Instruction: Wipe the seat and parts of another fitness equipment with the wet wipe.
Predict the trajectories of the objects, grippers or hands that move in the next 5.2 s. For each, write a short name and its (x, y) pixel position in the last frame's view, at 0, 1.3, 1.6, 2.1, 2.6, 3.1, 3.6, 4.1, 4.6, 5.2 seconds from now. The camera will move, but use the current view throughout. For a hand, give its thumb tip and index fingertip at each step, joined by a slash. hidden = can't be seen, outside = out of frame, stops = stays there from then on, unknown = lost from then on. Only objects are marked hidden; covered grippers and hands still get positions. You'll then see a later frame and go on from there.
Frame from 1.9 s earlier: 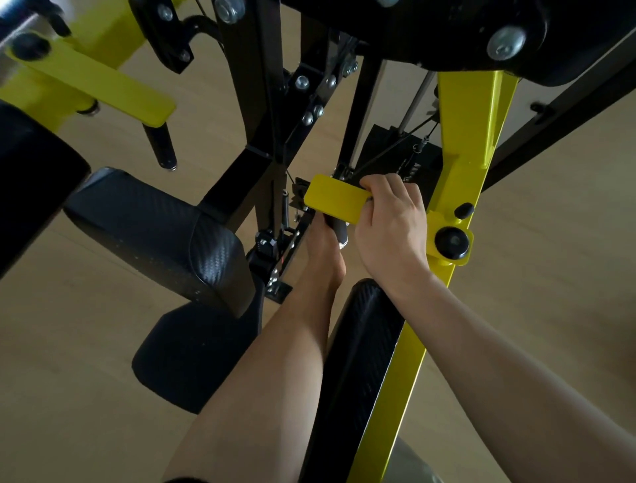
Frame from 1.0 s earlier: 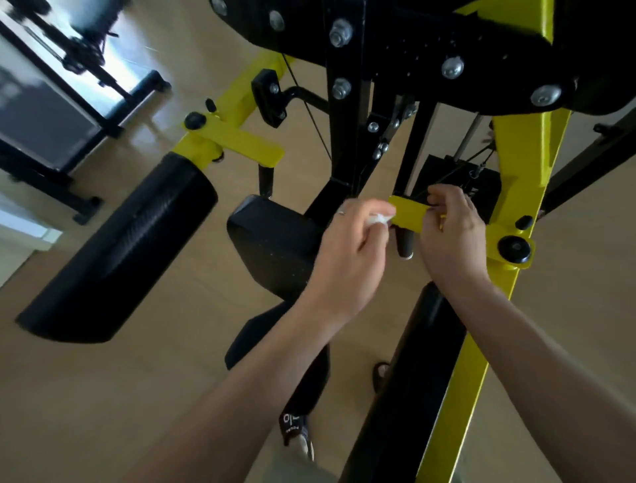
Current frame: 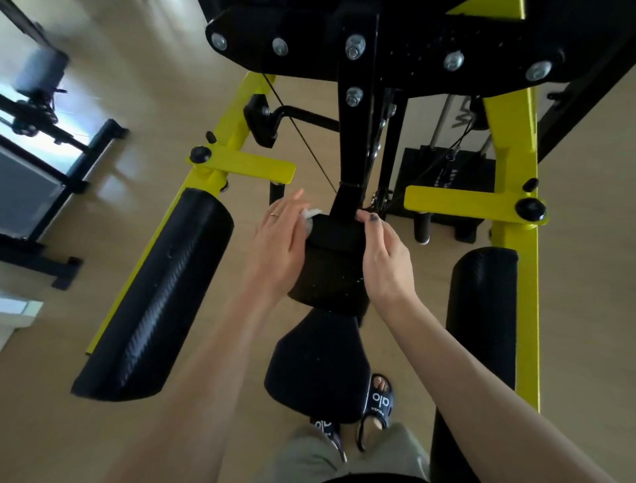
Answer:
crumpled white wet wipe: (310, 217) (302, 213) (274, 264) (286, 240) (317, 244) (306, 273) (317, 267) (348, 262) (351, 281) (364, 281)
left hand: (302, 217)/(308, 202) (301, 224)/(293, 224) (272, 249)/(269, 260) (288, 246)/(293, 241) (316, 242)/(324, 244) (313, 276)/(319, 273) (305, 266)/(320, 266) (318, 208)/(314, 219) (307, 208)/(313, 222) (306, 208)/(316, 220)
right hand: (373, 211)/(357, 207) (375, 221)/(358, 244) (375, 221)/(358, 243) (374, 222)/(355, 243) (371, 219)/(355, 241) (310, 279)/(309, 263) (314, 281)/(309, 266) (346, 276)/(347, 268) (349, 289)/(347, 284) (361, 288)/(361, 282)

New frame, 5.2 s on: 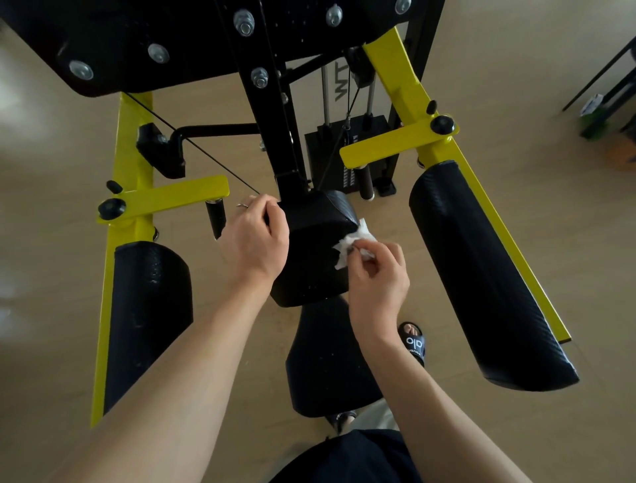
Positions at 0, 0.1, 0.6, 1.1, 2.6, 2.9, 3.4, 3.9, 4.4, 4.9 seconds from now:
crumpled white wet wipe: (354, 243) (339, 222) (340, 219) (347, 209) (287, 284) (299, 305) (358, 289) (306, 309) (340, 299) (361, 278)
right hand: (355, 251)/(351, 245) (343, 237)/(340, 230) (343, 228)/(342, 221) (359, 217)/(351, 208) (284, 301)/(281, 296) (308, 308)/(307, 303) (357, 283)/(360, 284) (310, 296)/(297, 285) (336, 283)/(332, 287) (360, 269)/(352, 268)

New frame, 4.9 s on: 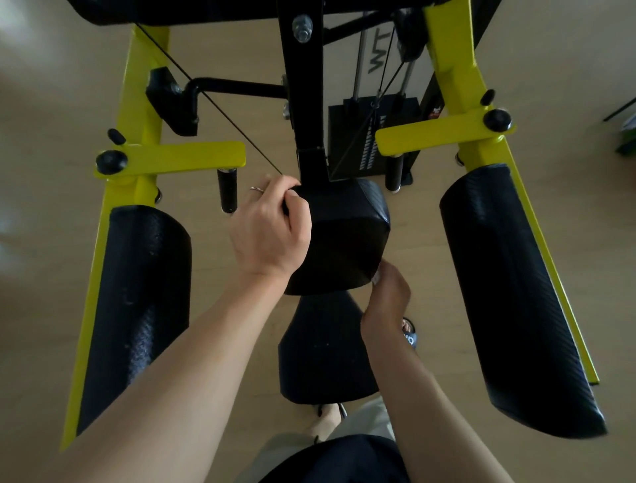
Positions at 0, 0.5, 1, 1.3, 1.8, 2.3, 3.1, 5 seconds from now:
crumpled white wet wipe: (377, 278) (381, 182) (249, 219) (263, 187) (330, 182) (164, 291) (115, 324) (143, 247)
left hand: (287, 191)/(297, 186) (284, 188)/(298, 190) (212, 199)/(252, 198) (243, 179)/(271, 182) (260, 173)/(275, 196) (73, 282)/(82, 266) (93, 297)/(90, 276) (100, 301)/(98, 275)
right hand: (377, 268)/(369, 266) (384, 219)/(372, 195) (266, 273)/(263, 253) (273, 219)/(268, 200) (324, 192)/(315, 177) (170, 296)/(154, 266) (100, 382)/(110, 328) (114, 274)/(156, 239)

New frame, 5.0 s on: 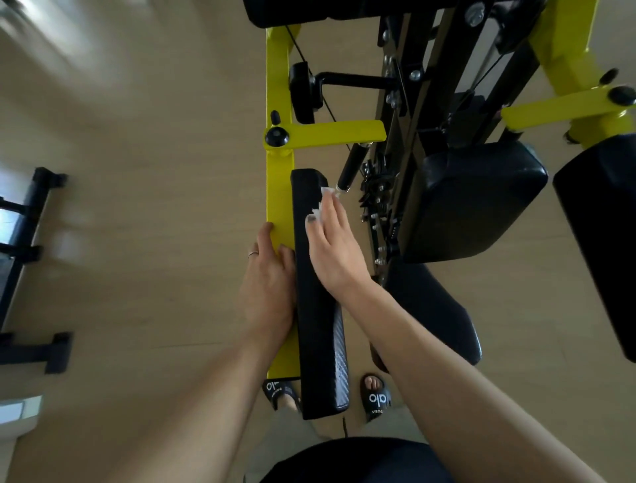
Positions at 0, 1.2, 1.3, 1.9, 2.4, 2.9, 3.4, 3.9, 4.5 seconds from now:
crumpled white wet wipe: (324, 201) (339, 343) (340, 354) (346, 349) (348, 324) (345, 265) (342, 229) (342, 242) hidden
left hand: (280, 249)/(273, 229) (278, 246)/(269, 223) (275, 247)/(264, 222) (305, 239)/(291, 231) (306, 237)/(292, 229) (306, 243)/(294, 240) (303, 207)/(291, 219) (304, 208)/(296, 220) (305, 207)/(298, 221)
right hand: (312, 219)/(324, 199) (311, 399)/(334, 346) (307, 413)/(335, 360) (354, 363)/(334, 348) (349, 339)/(347, 313) (334, 284)/(343, 258) (342, 249)/(338, 230) (347, 256)/(339, 238) (336, 247)/(308, 260)

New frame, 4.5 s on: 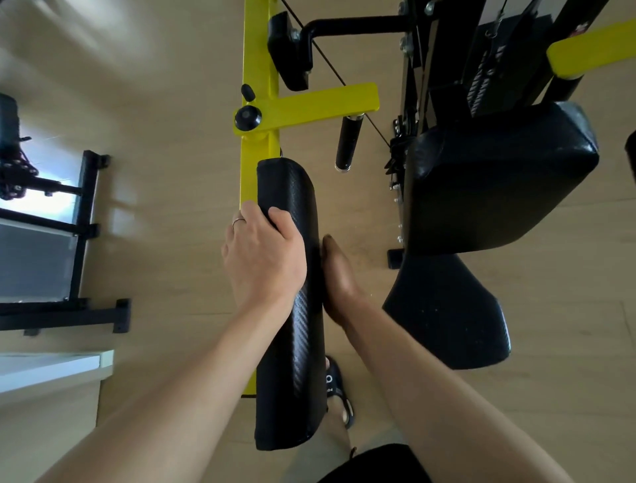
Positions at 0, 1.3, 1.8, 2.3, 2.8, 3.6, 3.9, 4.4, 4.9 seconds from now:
crumpled white wet wipe: hidden hidden hidden hidden hidden (359, 268) (367, 225) (372, 170) (341, 127)
left hand: (268, 208)/(267, 222) (264, 208)/(261, 215) (269, 203)/(266, 217) (267, 205)/(269, 224) (267, 204)/(270, 225) (276, 209)/(256, 211) (380, 227)/(360, 209) (376, 178)/(377, 182) (339, 125)/(345, 116)
right hand: (326, 241)/(297, 255) (338, 350)/(302, 364) (327, 291)/(302, 301) (304, 166)/(291, 188) (310, 188)/(292, 208) (385, 231)/(358, 242) (399, 188)/(345, 206) (386, 130)/(355, 174) (394, 56)/(390, 66)

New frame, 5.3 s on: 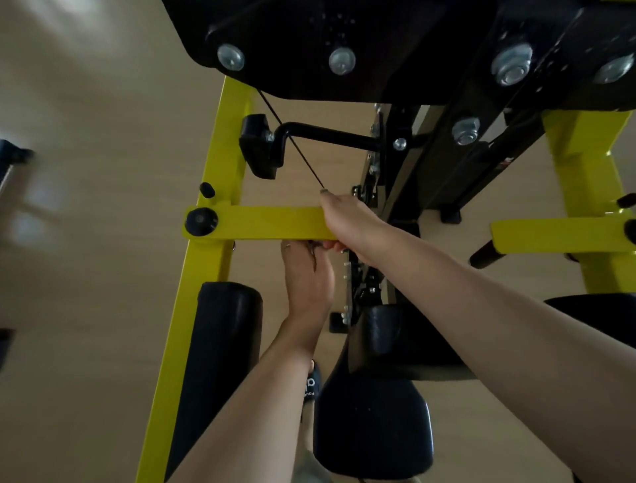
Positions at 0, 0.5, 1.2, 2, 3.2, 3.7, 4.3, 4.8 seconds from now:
crumpled white wet wipe: (312, 244) (318, 247) (316, 252) (315, 244) (298, 254) (314, 281) (344, 389) (394, 449)
left hand: (313, 244)/(314, 235) (325, 236)/(328, 239) (313, 260)/(310, 231) (320, 236)/(313, 237) (312, 250)/(301, 247) (329, 278)/(331, 287) (347, 382)/(354, 382) (390, 422)/(402, 429)
right hand: (331, 203)/(323, 204) (333, 221)/(324, 191) (331, 219)/(321, 185) (325, 212)/(321, 185) (324, 210)/(319, 182) (311, 191)/(316, 184) (445, 407)/(438, 383) (417, 477)/(401, 444)

